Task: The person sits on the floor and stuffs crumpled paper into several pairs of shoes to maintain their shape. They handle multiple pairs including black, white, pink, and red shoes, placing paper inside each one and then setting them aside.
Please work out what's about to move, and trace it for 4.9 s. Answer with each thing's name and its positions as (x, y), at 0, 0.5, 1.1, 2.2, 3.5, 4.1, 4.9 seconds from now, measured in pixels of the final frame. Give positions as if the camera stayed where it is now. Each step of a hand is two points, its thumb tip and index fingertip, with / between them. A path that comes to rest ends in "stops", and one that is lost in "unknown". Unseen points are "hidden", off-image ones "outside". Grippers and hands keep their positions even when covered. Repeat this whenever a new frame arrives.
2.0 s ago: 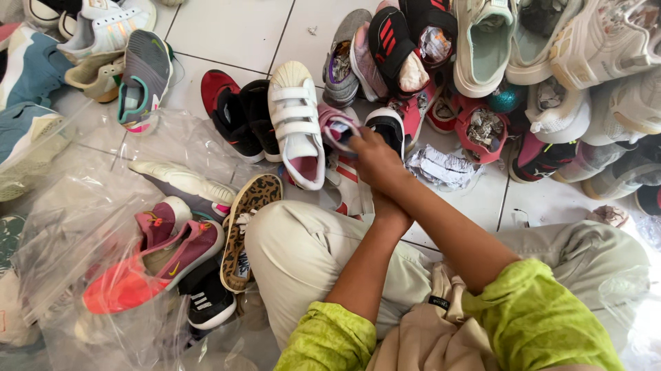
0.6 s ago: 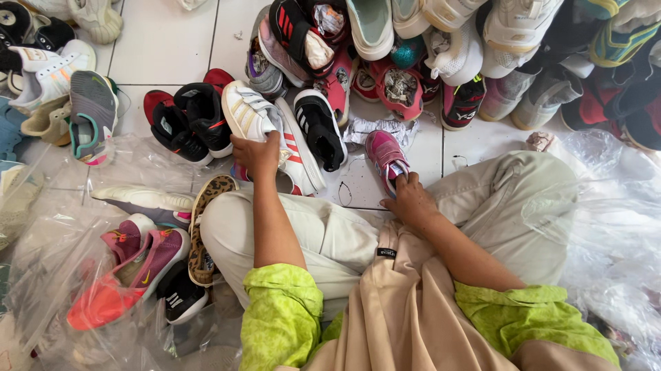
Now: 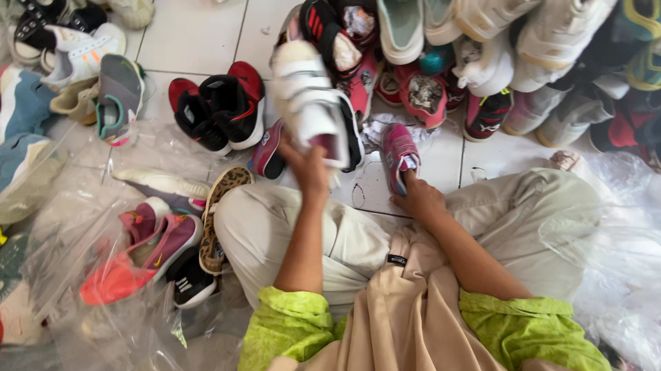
white velcro-strap sneaker: (309, 103) (408, 152) (383, 132) (396, 141) (396, 141) (383, 141) (285, 147)
small pink child's sneaker: (400, 157) (440, 156) (421, 163) (430, 165) (422, 194) stops
small pink child's sneaker with N logo: (268, 149) (268, 149) (268, 149) (282, 149) (425, 159) (440, 150) (425, 161)
left hand: (321, 146)/(289, 127) (395, 184)/(379, 160) (376, 178)/(357, 151) (283, 151)/(255, 147) (398, 183)/(385, 156) (380, 160)/(367, 146) (379, 167)/(373, 141)
right hand: (393, 199)/(407, 178) (416, 198)/(426, 197) (407, 206)/(420, 188) (418, 201)/(432, 191) (434, 163)/(452, 144) (466, 162)/(468, 142) (408, 171)/(409, 166)

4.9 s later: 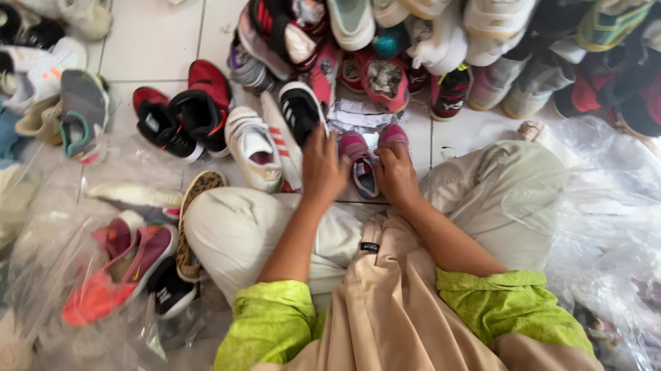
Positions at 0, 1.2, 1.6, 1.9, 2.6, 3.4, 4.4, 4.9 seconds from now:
long cream paper wad: hidden hidden hidden hidden outside (639, 262) (523, 232) (528, 185)
large clear plastic bag of paper: (609, 232) (609, 232) outside outside (615, 234) stops
left hand: (346, 157)/(336, 131) (346, 170)/(344, 135) (345, 165)/(346, 136) (343, 166)/(343, 138) (343, 167)/(344, 139) (354, 176)/(344, 142) (549, 174)/(533, 174) (458, 142)/(462, 149)
right hand: (376, 158)/(377, 152) (402, 152)/(397, 128) (577, 207)/(581, 194) outside outside (614, 250)/(638, 271) (509, 245)/(537, 250) (514, 202)/(543, 173)

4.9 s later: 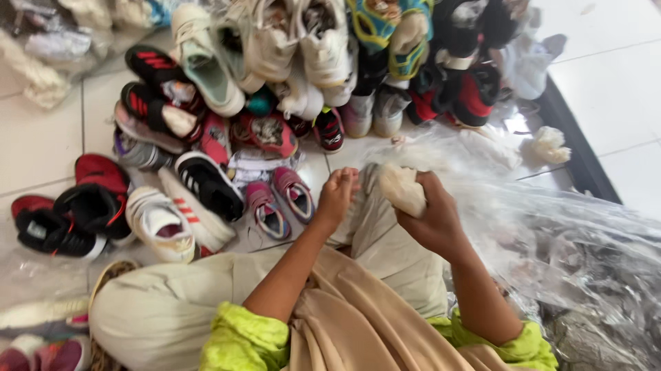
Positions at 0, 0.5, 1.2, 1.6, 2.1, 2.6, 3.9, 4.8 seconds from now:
long cream paper wad: (402, 190) (296, 224) (343, 188) (325, 205) (327, 201) (293, 200) (285, 214) (259, 206)
small white paper wad: hidden hidden hidden hidden hidden hidden (465, 186) (416, 181)
left hand: (347, 169)/(355, 173) (304, 209)/(299, 209) (262, 190)/(271, 188) (270, 207)/(255, 194) (270, 211)/(262, 198) (302, 198)/(287, 190) (282, 216)/(270, 193) (250, 206)/(237, 187)
right hand: (396, 206)/(409, 178) (297, 245)/(305, 208) (349, 183)/(349, 184) (330, 201)/(334, 195) (330, 196)/(332, 189) (302, 232)/(301, 194) (457, 196)/(478, 178) (402, 193)/(402, 172)

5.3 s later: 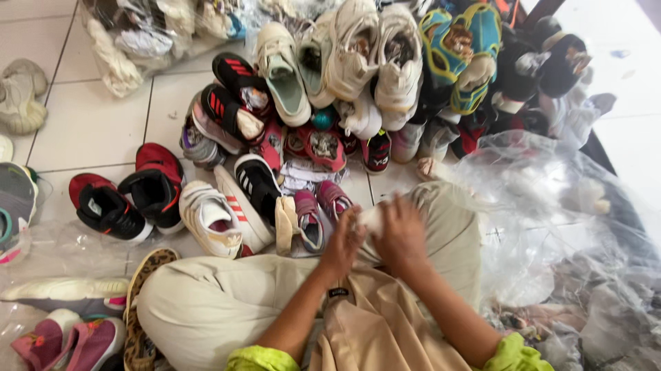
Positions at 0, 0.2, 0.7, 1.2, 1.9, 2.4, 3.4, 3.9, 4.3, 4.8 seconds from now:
small white paper wad: (371, 220) (341, 219) (350, 210) (332, 217) (334, 220) (332, 218) (372, 211) (351, 220) (345, 210) (345, 217)
left hand: (360, 227)/(358, 206) (346, 221)/(344, 211) (339, 219)/(331, 207) (336, 219)/(343, 227) (330, 215)/(344, 220) (351, 212)/(338, 202) (341, 201)/(334, 195) (339, 201)/(340, 199) (345, 205)/(340, 203) (338, 205)/(336, 203)
right hand: (372, 228)/(382, 203) (347, 253)/(349, 207) (349, 219)/(366, 210) (341, 242)/(345, 230) (341, 237)/(346, 231) (344, 228)/(346, 229) (380, 209)/(384, 207) (362, 215)/(358, 209) (352, 225)/(354, 218) (344, 234)/(347, 209)

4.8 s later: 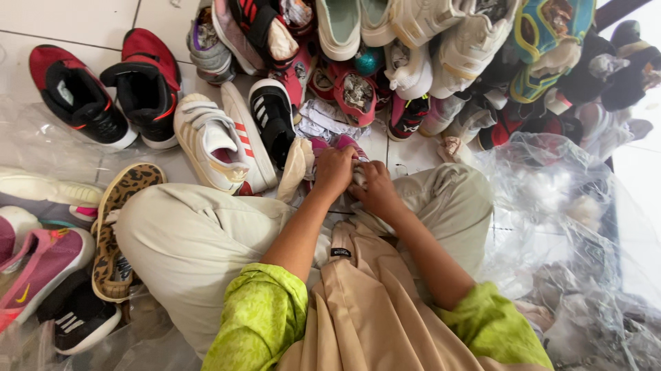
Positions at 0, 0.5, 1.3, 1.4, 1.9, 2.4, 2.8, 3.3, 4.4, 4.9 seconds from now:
small pink child's sneaker with N logo: (352, 160) (351, 161) (355, 161) (355, 161) (365, 164) (369, 163) (376, 165) (383, 164) (390, 159) (365, 146)
crumpled cream paper ball: hidden hidden hidden hidden hidden hidden (597, 210) hidden (632, 163) (328, 150)
large clear plastic bag of paper: (568, 253) (568, 253) (568, 253) (568, 253) (568, 253) (616, 331) (602, 331) (549, 243) stops
left hand: (354, 159)/(353, 157) (356, 163)/(353, 157) (356, 168)/(356, 160) (355, 169)/(355, 160) (354, 181)/(359, 158) (349, 175)/(355, 156) (352, 175)/(359, 158) (354, 174)/(362, 155) (362, 175)/(372, 152) (332, 142)/(316, 123)
right hand: (352, 191)/(360, 166) (360, 183)/(362, 172) (357, 179)/(367, 161) (362, 174)/(367, 164) (441, 153)/(454, 142) (553, 220)/(579, 229) (506, 213)/(525, 214) (629, 176)/(627, 170) (629, 184)/(643, 169) (333, 184)/(330, 163)

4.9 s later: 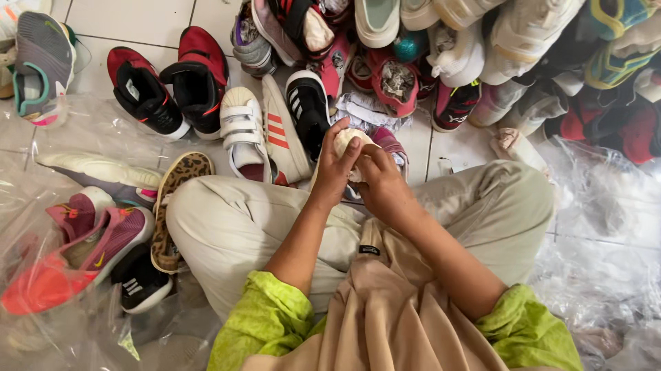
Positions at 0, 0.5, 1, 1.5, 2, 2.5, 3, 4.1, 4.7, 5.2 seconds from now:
crumpled cream paper ball: (352, 147) (363, 153) (385, 153) (371, 154) (380, 162) (395, 168) (380, 156) (393, 172) (376, 197) (368, 191)
left hand: (355, 139)/(342, 118) (368, 137)/(361, 123) (408, 169)/(376, 129) (379, 155)/(370, 141) (377, 164)/(379, 143) (395, 180)/(396, 154) (382, 155)/(386, 152) (363, 168)/(355, 159) (350, 154)/(352, 151) (354, 155)/(352, 157)
right hand: (357, 181)/(353, 161) (363, 174)/(381, 138) (392, 161)/(393, 142) (391, 166)/(386, 152) (390, 179)/(394, 161) (399, 182)/(402, 159) (384, 171)/(387, 160) (391, 175)/(399, 152) (372, 197)/(367, 175) (357, 182)/(358, 167)

